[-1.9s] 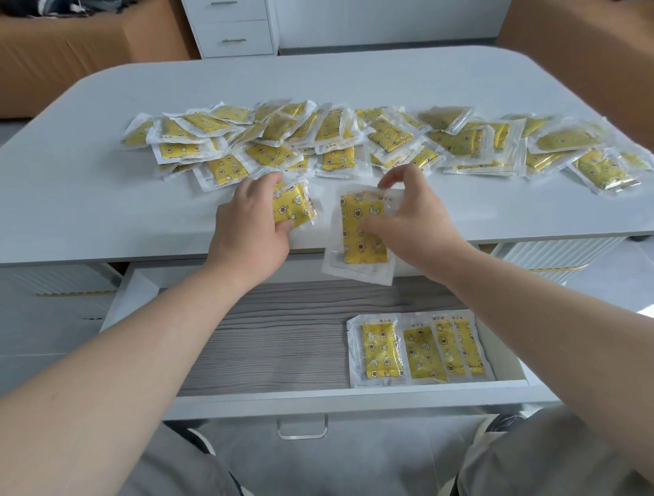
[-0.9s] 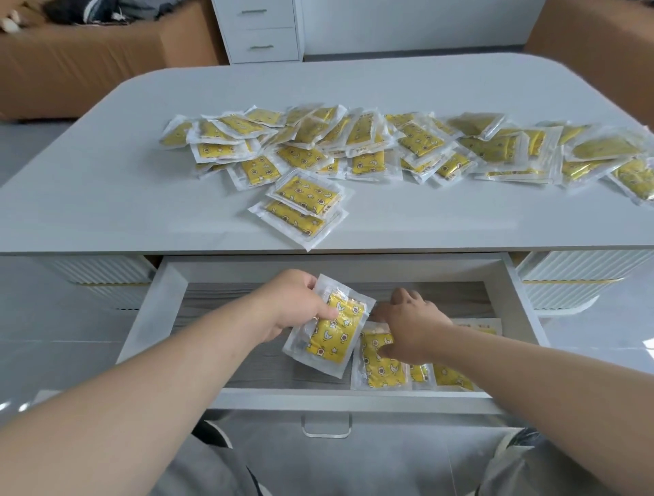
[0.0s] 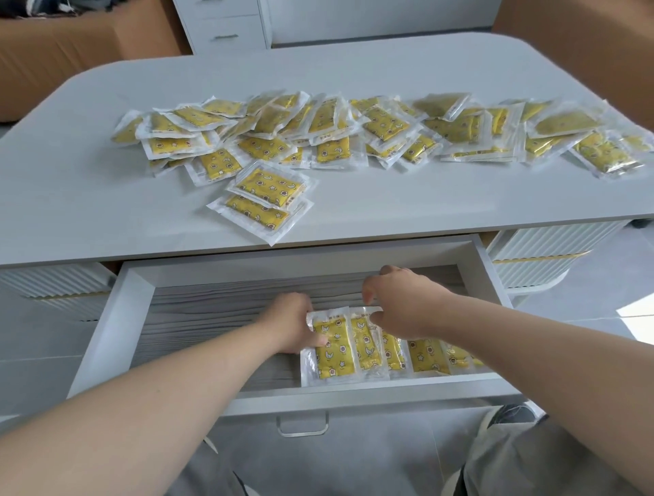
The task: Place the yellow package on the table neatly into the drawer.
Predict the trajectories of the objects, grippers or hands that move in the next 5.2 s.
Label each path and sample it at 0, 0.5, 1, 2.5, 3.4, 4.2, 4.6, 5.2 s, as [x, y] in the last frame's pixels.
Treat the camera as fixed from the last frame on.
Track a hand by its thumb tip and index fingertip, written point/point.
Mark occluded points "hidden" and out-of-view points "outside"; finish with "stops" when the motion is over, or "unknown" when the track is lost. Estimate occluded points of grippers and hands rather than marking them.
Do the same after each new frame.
yellow packet in clear wrapper: [271, 186] [271, 186] [271, 186] [325, 267] [315, 348] stops
yellow packet in clear wrapper: [255, 213] [255, 213] [255, 213] [276, 269] [259, 352] [288, 354] stops
left hand: [329, 339]/[309, 318] [305, 297]/[276, 297] [312, 243]/[286, 201] [280, 259]/[285, 247] [262, 333]/[268, 320] [288, 342]/[287, 314] [302, 323]/[285, 304] [402, 199]/[392, 184]
right hand: [375, 309]/[364, 297] [362, 253]/[357, 261] [349, 232]/[336, 202] [325, 253]/[329, 243] [319, 356]/[317, 310] [339, 323]/[337, 298] [357, 271]/[342, 285] [478, 153]/[468, 153]

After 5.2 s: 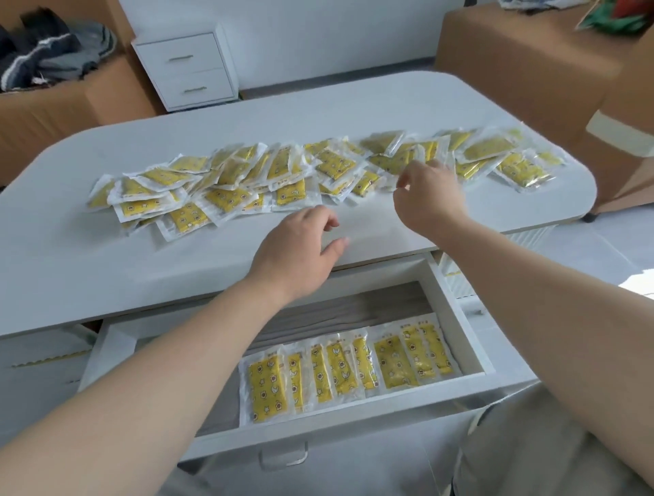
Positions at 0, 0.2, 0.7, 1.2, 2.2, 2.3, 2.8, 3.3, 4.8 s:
yellow packet in clear wrapper: hidden hidden hidden hidden [238, 227] [237, 228] [251, 231] [238, 219] [189, 372]
yellow packet in clear wrapper: hidden hidden hidden hidden [342, 203] [340, 203] [340, 202] [353, 187] [263, 313]
bunch of yellow packets: [484, 152] [484, 152] [494, 143] [404, 168] [337, 185] [334, 189] stops
bunch of yellow packets: [399, 155] [399, 155] [399, 153] [319, 173] [274, 180] stops
left hand: [344, 235]/[336, 222] [415, 206]/[397, 175] [487, 168]/[464, 144] [392, 202]/[374, 180] [271, 249]/[256, 220] [279, 248]/[260, 218] [273, 241]/[254, 231] [237, 222]/[235, 227] [193, 368]/[208, 353]
right hand: [408, 186]/[402, 186] [460, 157]/[484, 148] [489, 141]/[513, 142] [398, 177]/[425, 166] [347, 202]/[382, 206] [345, 205]/[380, 203] [357, 207]/[376, 192] [380, 191]/[361, 166] [280, 306]/[279, 285]

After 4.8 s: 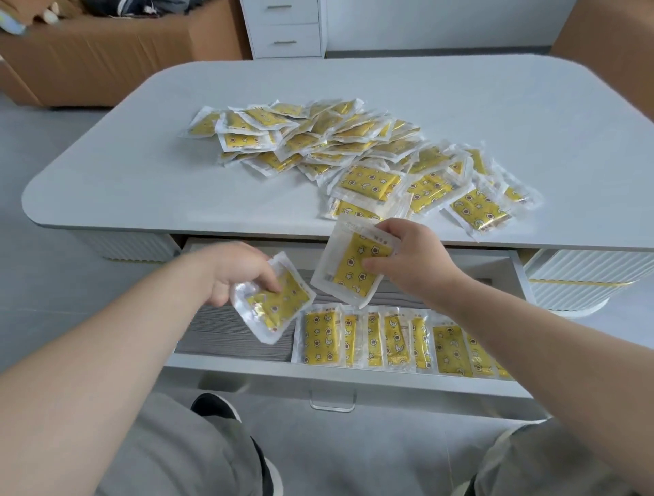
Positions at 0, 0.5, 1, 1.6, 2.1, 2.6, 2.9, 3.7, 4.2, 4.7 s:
yellow packet in clear wrapper: [276, 299] [299, 328] [304, 334] stops
yellow packet in clear wrapper: [358, 263] [367, 280] [353, 296] [276, 331] stops
yellow packet in clear wrapper: [353, 211] [353, 211] [353, 211] [353, 211] [353, 211] [361, 223] [357, 232] [279, 280] [248, 329] [257, 334]
yellow packet in clear wrapper: [370, 182] [370, 182] [370, 182] [370, 182] [370, 182] [382, 203] [378, 213] [372, 239] [348, 277] [326, 284]
left hand: [270, 299]/[282, 290] [297, 325]/[288, 303] [328, 311]/[324, 282] [275, 330]/[258, 302] [332, 260]/[314, 262] [366, 227]/[355, 211] [361, 227]/[335, 220] [270, 279]/[275, 272] [248, 330]/[247, 302] [321, 283]/[309, 242]
right hand: [363, 263]/[367, 242] [373, 277]/[371, 257] [363, 287]/[352, 270] [363, 267]/[359, 263] [386, 225]/[392, 215] [390, 217]/[402, 222] [383, 225]/[396, 211] [369, 239]/[379, 239] [343, 276]/[344, 258] [333, 286]/[323, 272]

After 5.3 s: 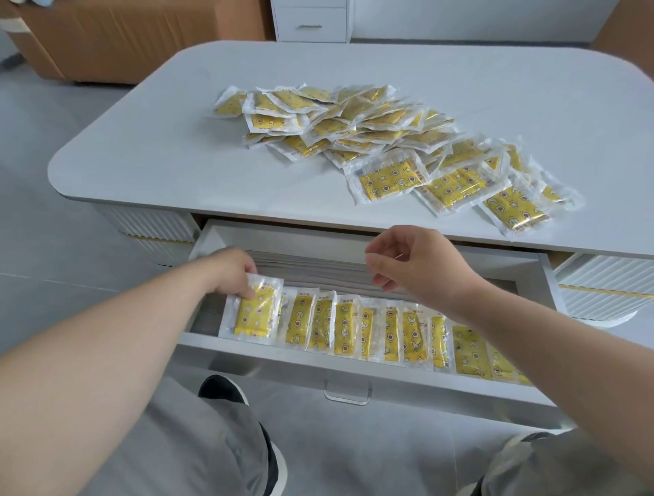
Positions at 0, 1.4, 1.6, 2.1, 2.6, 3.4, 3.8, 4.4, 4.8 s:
yellow packet in clear wrapper: [390, 179] [395, 193] [391, 207] [383, 218] [363, 248] [242, 311] stops
yellow packet in clear wrapper: [456, 186] [446, 207] [446, 209] [452, 206] [430, 216] [376, 256] [357, 271] [239, 281] [217, 305]
left hand: [255, 297]/[252, 278] [389, 203]/[375, 200] [379, 207]/[372, 208] [381, 215]/[363, 175] [357, 242]/[352, 231] [246, 315]/[231, 288] [247, 299]/[257, 268] [233, 287]/[236, 270] [213, 307]/[222, 270]
right hand: [370, 258]/[369, 257] [439, 207]/[455, 217] [432, 219]/[450, 202] [430, 221]/[462, 183] [424, 228]/[440, 166] [376, 261]/[384, 243] [370, 273]/[371, 252] [365, 274]/[365, 247] [369, 265]/[372, 239]

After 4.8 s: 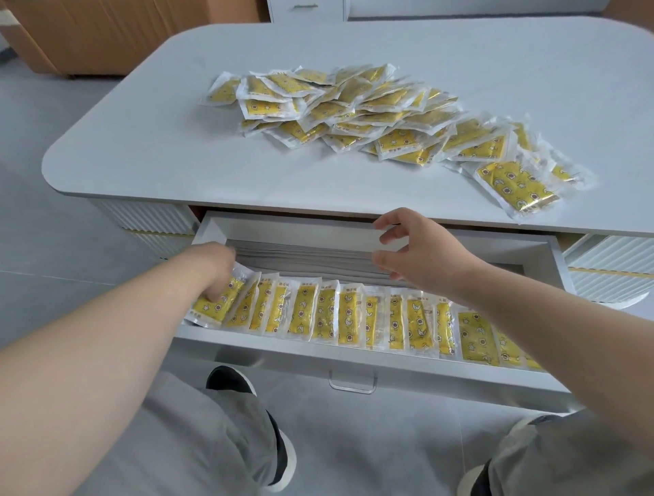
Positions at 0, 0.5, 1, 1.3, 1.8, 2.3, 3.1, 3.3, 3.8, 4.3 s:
yellow packet in clear wrapper: [219, 298] [222, 304] [233, 311] [233, 311] [233, 311] [233, 311] [233, 311] [233, 311] [233, 311] hidden
yellow packet in clear wrapper: [400, 140] [400, 140] [400, 140] [400, 140] [397, 142] [386, 154] [384, 201] [381, 202] [298, 262] [225, 298]
yellow packet in clear wrapper: [517, 185] [517, 185] [517, 185] [517, 185] [517, 175] [505, 184] [467, 202] [462, 205] [427, 206] [379, 252]
left hand: [216, 300]/[223, 262] [220, 315]/[232, 272] [349, 251]/[341, 242] [409, 192]/[399, 168] [425, 180]/[401, 146] [409, 182]/[381, 174] [386, 206]/[368, 170] [383, 209]/[365, 154] [295, 259]/[301, 244] [220, 299]/[210, 289]
right hand: [371, 253]/[374, 226] [369, 253]/[370, 229] [401, 220]/[400, 224] [496, 177]/[501, 170] [493, 188]/[533, 170] [504, 181]/[519, 171] [453, 207]/[475, 158] [452, 208]/[470, 166] [429, 211]/[437, 170] [383, 257]/[388, 225]

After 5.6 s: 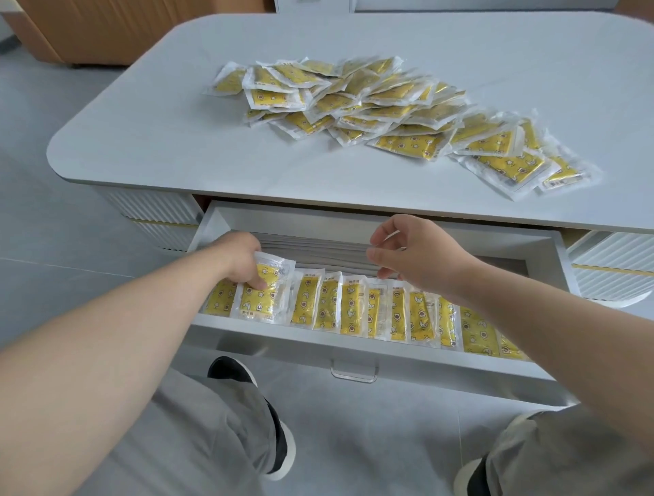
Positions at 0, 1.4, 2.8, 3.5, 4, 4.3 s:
yellow packet in clear wrapper: [409, 145] [409, 145] [378, 192] [288, 293] [281, 302] [282, 299]
yellow packet in clear wrapper: [511, 166] hidden [441, 185] [387, 241] [382, 264] [361, 273]
left hand: [271, 286]/[256, 252] [420, 181]/[407, 161] [383, 191]/[358, 140] [294, 294]/[302, 275] [305, 294]/[314, 255] [359, 276]/[360, 257]
right hand: [367, 250]/[373, 244] [484, 177]/[487, 171] [435, 205]/[470, 162] [401, 248]/[413, 214] [394, 253]/[390, 248] [375, 254]/[379, 240]

